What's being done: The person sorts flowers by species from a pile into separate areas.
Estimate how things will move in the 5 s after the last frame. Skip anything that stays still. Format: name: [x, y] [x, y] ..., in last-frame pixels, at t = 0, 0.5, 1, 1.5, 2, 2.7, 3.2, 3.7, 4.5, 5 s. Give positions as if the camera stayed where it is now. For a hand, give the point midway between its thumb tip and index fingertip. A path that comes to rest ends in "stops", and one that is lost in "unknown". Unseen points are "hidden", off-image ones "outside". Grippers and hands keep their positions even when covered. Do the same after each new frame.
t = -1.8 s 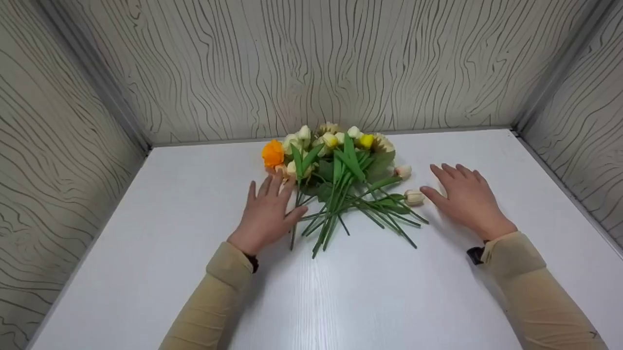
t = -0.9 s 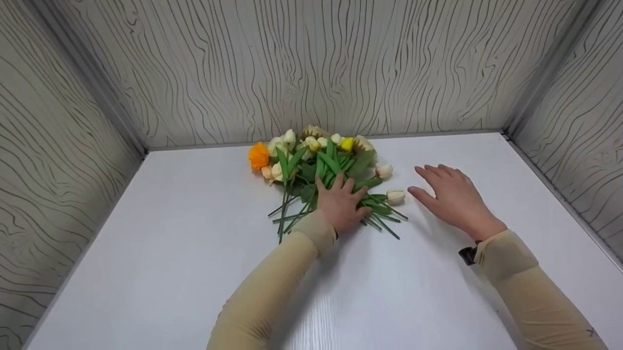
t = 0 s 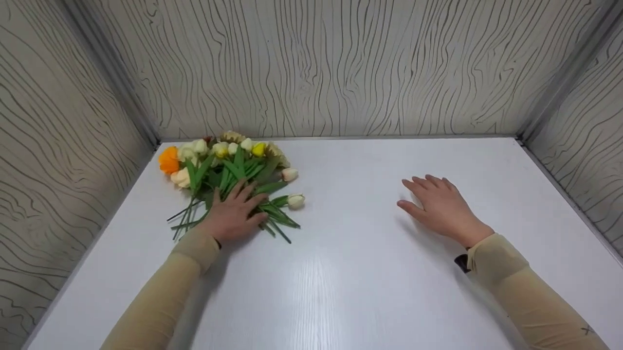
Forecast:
pile of mixed artificial flowers: [227, 181] [201, 180] stops
white tulip: [194, 192] [167, 192] [169, 188] [168, 192] [175, 177] [314, 162] [363, 172] [364, 173] [471, 165] [509, 179]
yellow-white tulip: [244, 182] [219, 179] stops
pale pink tulip: [260, 192] [233, 189] [227, 190] stops
white tulip: [229, 185] [202, 185] stops
left hand: [275, 211] [250, 208] [182, 194] [172, 211] [182, 193] [323, 178] [372, 190] [374, 191] [403, 221] unknown

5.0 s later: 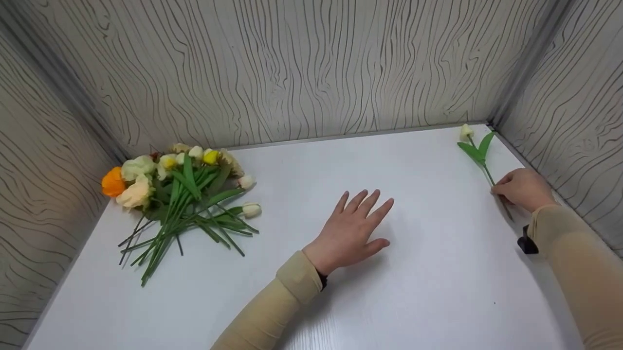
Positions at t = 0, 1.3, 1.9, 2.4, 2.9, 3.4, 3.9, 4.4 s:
yellow-white tulip: [199, 198] [199, 198] [199, 198] [199, 198] [197, 196] [195, 183] [286, 169] [325, 168]
right hand: [502, 200] [497, 195] [433, 186] [356, 216] [344, 228] [352, 222] [338, 217] [340, 221]

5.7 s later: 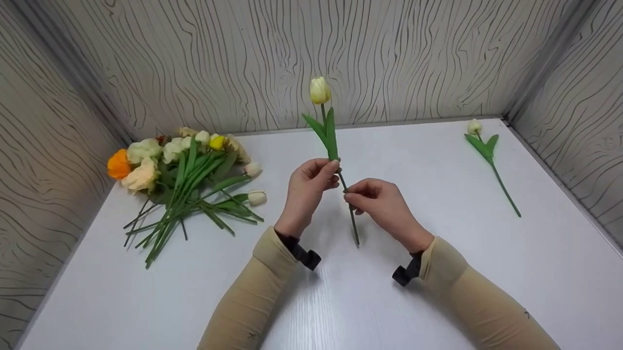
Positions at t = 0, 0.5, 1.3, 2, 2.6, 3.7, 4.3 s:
yellow-white tulip: [334, 160] [383, 150] [475, 156] stops
left hand: [346, 172] [370, 182] [427, 239] unknown
right hand: [354, 203] [401, 186] [491, 185] [494, 189] [461, 171] [318, 238] [320, 244]

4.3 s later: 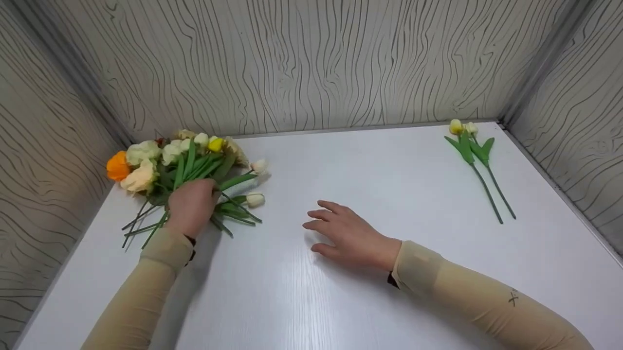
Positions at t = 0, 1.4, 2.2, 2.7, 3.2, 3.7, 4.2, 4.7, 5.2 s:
pale pink tulip: [216, 191] [321, 180] [353, 171] [440, 154] [467, 165] stops
left hand: [226, 204] [327, 181] [348, 184] [404, 224] [426, 244] unknown
right hand: [317, 246] [331, 226] [372, 210] [454, 187] [483, 198] [485, 200] [487, 193] [445, 182] [366, 209]

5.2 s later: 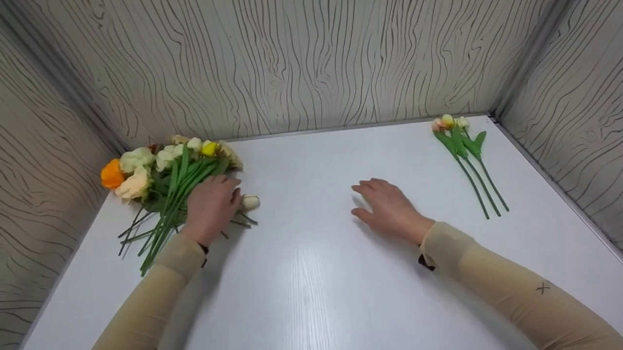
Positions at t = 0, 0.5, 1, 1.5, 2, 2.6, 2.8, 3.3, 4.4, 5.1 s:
white tulip: [173, 193] [173, 193] [174, 191] [174, 191] [176, 188] [251, 175] [276, 173] [311, 172] [361, 165] [481, 150]
left hand: [247, 196] [186, 208] [177, 205] [180, 207] [180, 204] [260, 190] [286, 185] [321, 187] [355, 193] [425, 251]
right hand: [360, 207] [296, 235] [289, 242] [294, 241] [298, 239] [310, 229] [313, 221] [324, 214] [373, 188] [486, 167]

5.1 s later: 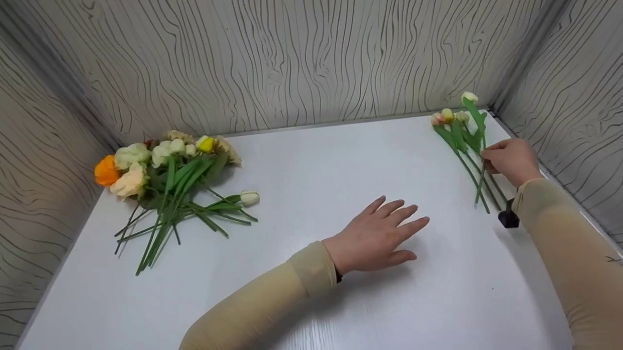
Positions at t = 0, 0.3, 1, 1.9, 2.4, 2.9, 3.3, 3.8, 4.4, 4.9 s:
white tulip: [166, 194] [166, 194] [166, 194] [166, 194] [166, 194] [166, 194] [167, 195] [167, 195] [215, 181] [283, 170]
left hand: [427, 246] [426, 249] [420, 247] [366, 212] [261, 185] [178, 194] [168, 207] [173, 213] [225, 189] [293, 183]
right hand: [487, 162] [490, 167] [491, 169] [444, 159] [377, 189] [308, 221] [280, 247] [285, 252] [294, 237] [309, 217]

